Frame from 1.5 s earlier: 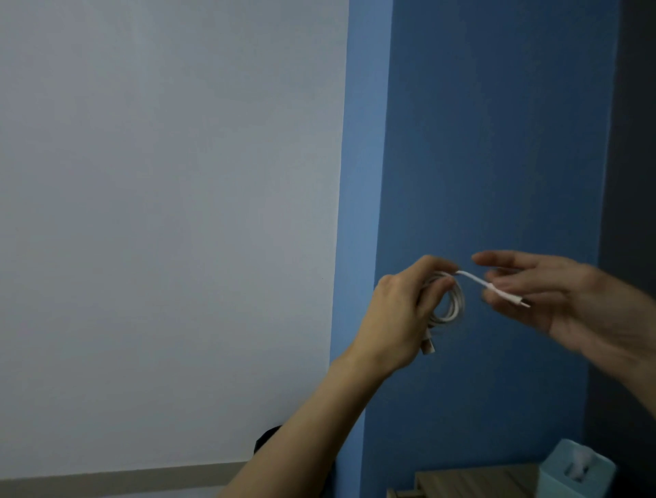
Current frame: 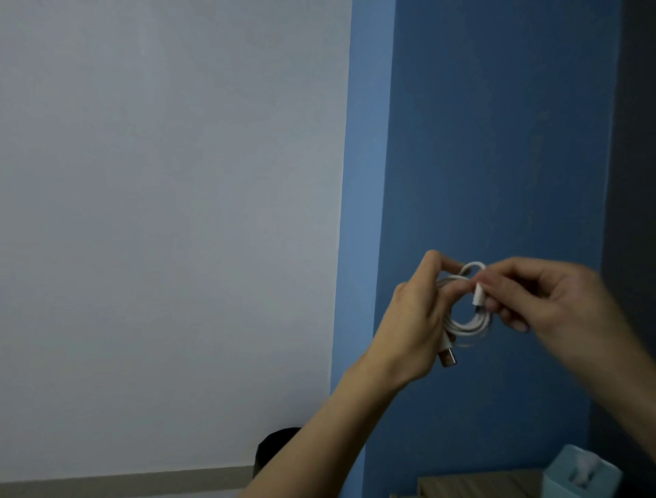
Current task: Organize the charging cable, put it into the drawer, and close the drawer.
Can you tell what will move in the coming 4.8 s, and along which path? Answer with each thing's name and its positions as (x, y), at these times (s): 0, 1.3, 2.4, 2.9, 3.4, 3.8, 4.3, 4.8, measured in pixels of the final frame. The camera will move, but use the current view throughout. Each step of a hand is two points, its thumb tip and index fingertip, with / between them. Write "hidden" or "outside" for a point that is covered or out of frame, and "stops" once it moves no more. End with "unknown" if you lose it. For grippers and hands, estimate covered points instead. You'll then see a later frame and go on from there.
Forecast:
white charging cable: (466, 308) (459, 317) (455, 327) (471, 297) (462, 302) (467, 305) (465, 311) (462, 323)
left hand: (463, 273)/(463, 281) (465, 291)/(479, 285) (464, 302)/(467, 293) (425, 285)/(436, 283) (449, 303)/(454, 293) (422, 335)/(456, 295) (449, 328)/(474, 314) (437, 302)/(447, 294)
right hand: (475, 276)/(465, 293) (514, 278)/(502, 301) (484, 332)/(441, 328) (490, 295)/(465, 301) (504, 301)/(458, 295) (507, 306)/(459, 298) (470, 313)/(452, 320) (495, 332)/(451, 318)

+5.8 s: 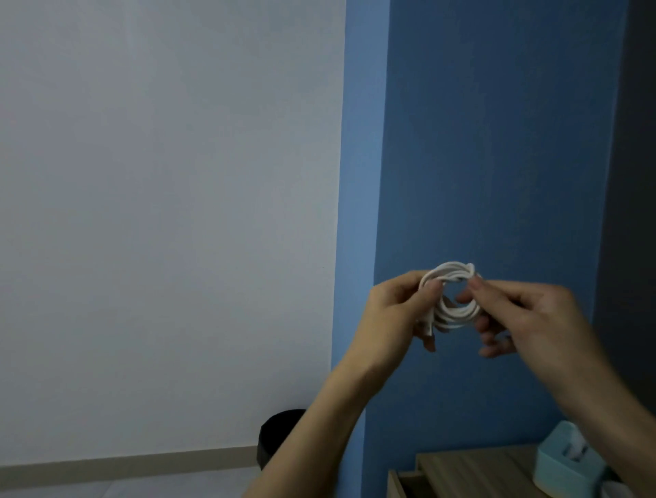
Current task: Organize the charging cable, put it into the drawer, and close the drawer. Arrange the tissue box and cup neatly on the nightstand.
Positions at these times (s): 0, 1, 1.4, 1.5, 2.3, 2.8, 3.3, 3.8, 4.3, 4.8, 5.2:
white charging cable: (451, 295) (459, 472) outside outside outside outside outside outside outside hidden hidden
wooden drawer: (408, 485) (408, 485) outside outside outside outside outside outside outside outside outside
left hand: (437, 277)/(455, 280) (446, 458)/(458, 465) outside outside outside outside outside outside outside outside/(429, 493) outside/(427, 490)
right hand: (466, 283)/(448, 299) (471, 470)/(461, 457) outside outside outside outside outside outside outside outside outside

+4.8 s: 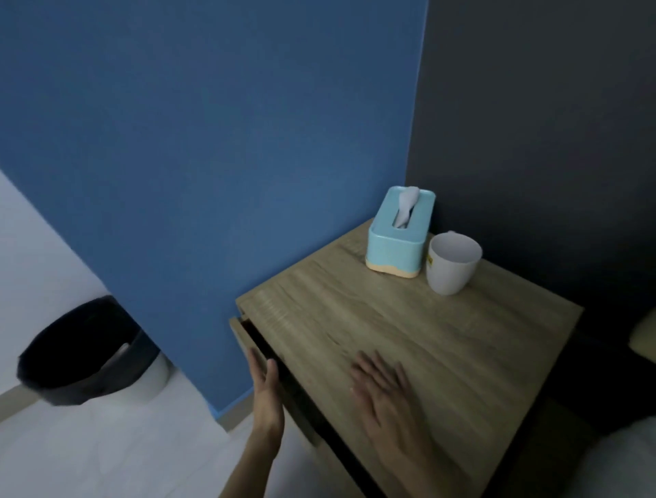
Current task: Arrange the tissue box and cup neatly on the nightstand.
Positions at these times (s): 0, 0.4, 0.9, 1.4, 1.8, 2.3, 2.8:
white mug with yellow logo: (452, 263) (452, 263) (452, 263) (471, 256) (476, 253) (475, 249) (478, 248)
left hand: (273, 352)/(255, 340) (280, 342)/(252, 339) (384, 251)/(397, 209) (416, 236)/(415, 215) (417, 234)/(423, 214) (436, 232)/(426, 212) (419, 239)/(420, 213)
right hand: (356, 376)/(346, 375) (384, 356)/(375, 350) (423, 282)/(475, 261) (446, 274)/(486, 254) (452, 274)/(497, 252) (455, 269)/(497, 249) (453, 278)/(500, 265)

